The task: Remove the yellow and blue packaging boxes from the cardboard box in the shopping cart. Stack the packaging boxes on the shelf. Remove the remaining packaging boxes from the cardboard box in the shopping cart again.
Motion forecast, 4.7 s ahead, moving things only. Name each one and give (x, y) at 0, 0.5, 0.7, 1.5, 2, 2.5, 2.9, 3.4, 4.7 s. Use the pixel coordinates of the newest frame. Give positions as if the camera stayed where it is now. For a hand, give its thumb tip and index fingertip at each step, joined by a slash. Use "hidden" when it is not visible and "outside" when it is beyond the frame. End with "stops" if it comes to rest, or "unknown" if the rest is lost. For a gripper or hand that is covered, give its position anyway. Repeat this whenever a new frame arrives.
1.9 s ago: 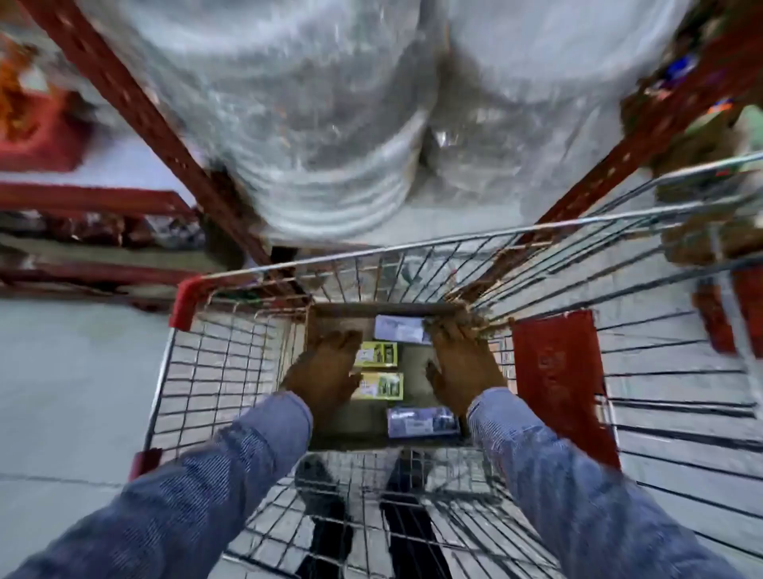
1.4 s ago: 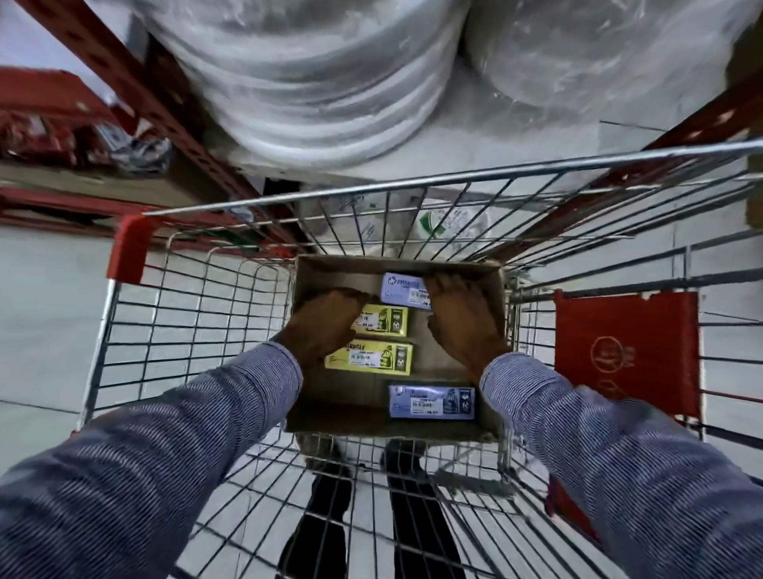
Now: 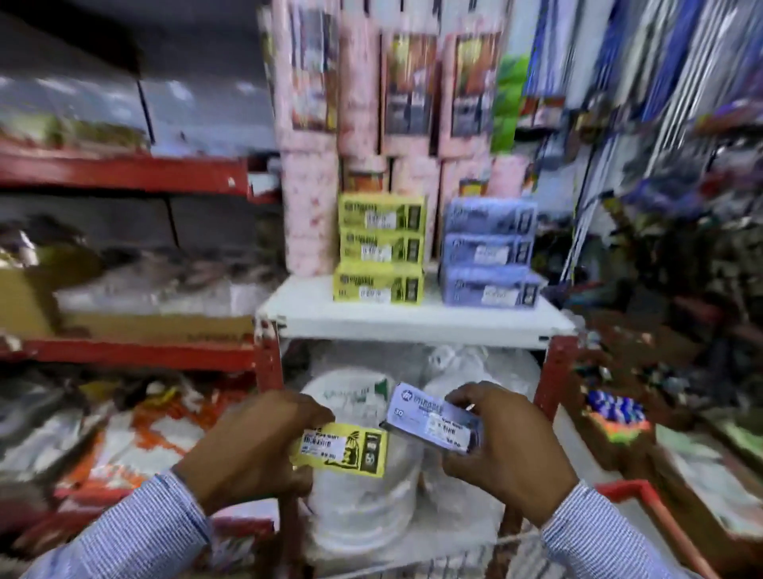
yellow packaging box: (341, 449) (374, 270) (383, 235) (384, 252) (385, 250) (384, 252) (387, 246) stops
blue packaging box: (434, 419) (492, 239) (501, 223) (490, 254) (493, 254) (492, 255) (500, 244) stops
left hand: (312, 480)/(329, 435) (347, 300)/(363, 256) (376, 264)/(384, 215) (372, 268)/(380, 237) (385, 272)/(382, 240) (388, 275)/(378, 245) (408, 321)/(406, 266) outside/(406, 577) outside
right hand: (447, 467)/(447, 416) (498, 280)/(506, 232) (504, 256)/(507, 211) (503, 280)/(493, 246) (479, 274)/(476, 236) (478, 297)/(475, 258) (458, 329)/(469, 273) outside/(462, 568) outside

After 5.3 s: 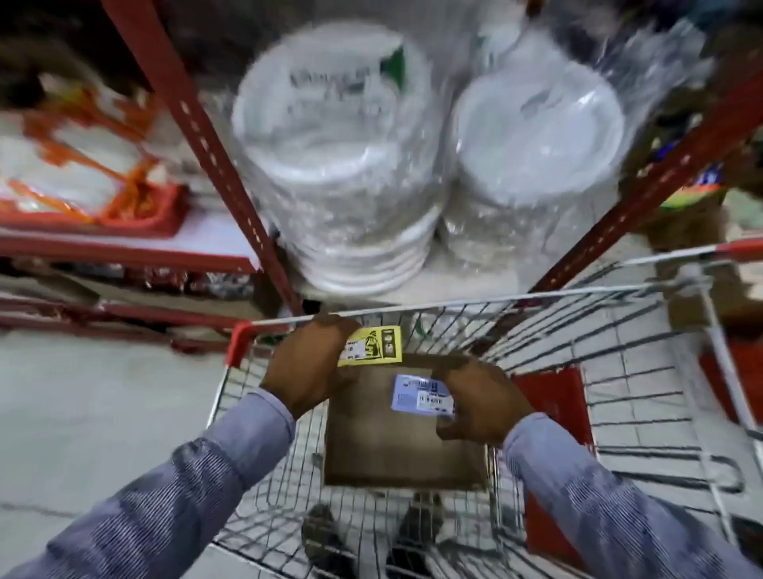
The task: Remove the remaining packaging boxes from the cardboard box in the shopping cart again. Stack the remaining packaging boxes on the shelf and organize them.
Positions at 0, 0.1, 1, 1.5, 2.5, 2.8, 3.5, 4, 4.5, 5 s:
yellow packaging box: (365, 346) (351, 317) hidden hidden hidden hidden hidden hidden hidden hidden
blue packaging box: (429, 396) (430, 377) hidden hidden hidden hidden hidden hidden hidden hidden
left hand: (358, 377)/(361, 333) (350, 351)/(349, 297) unknown
right hand: (438, 429)/(444, 398) (444, 412)/(444, 369) unknown

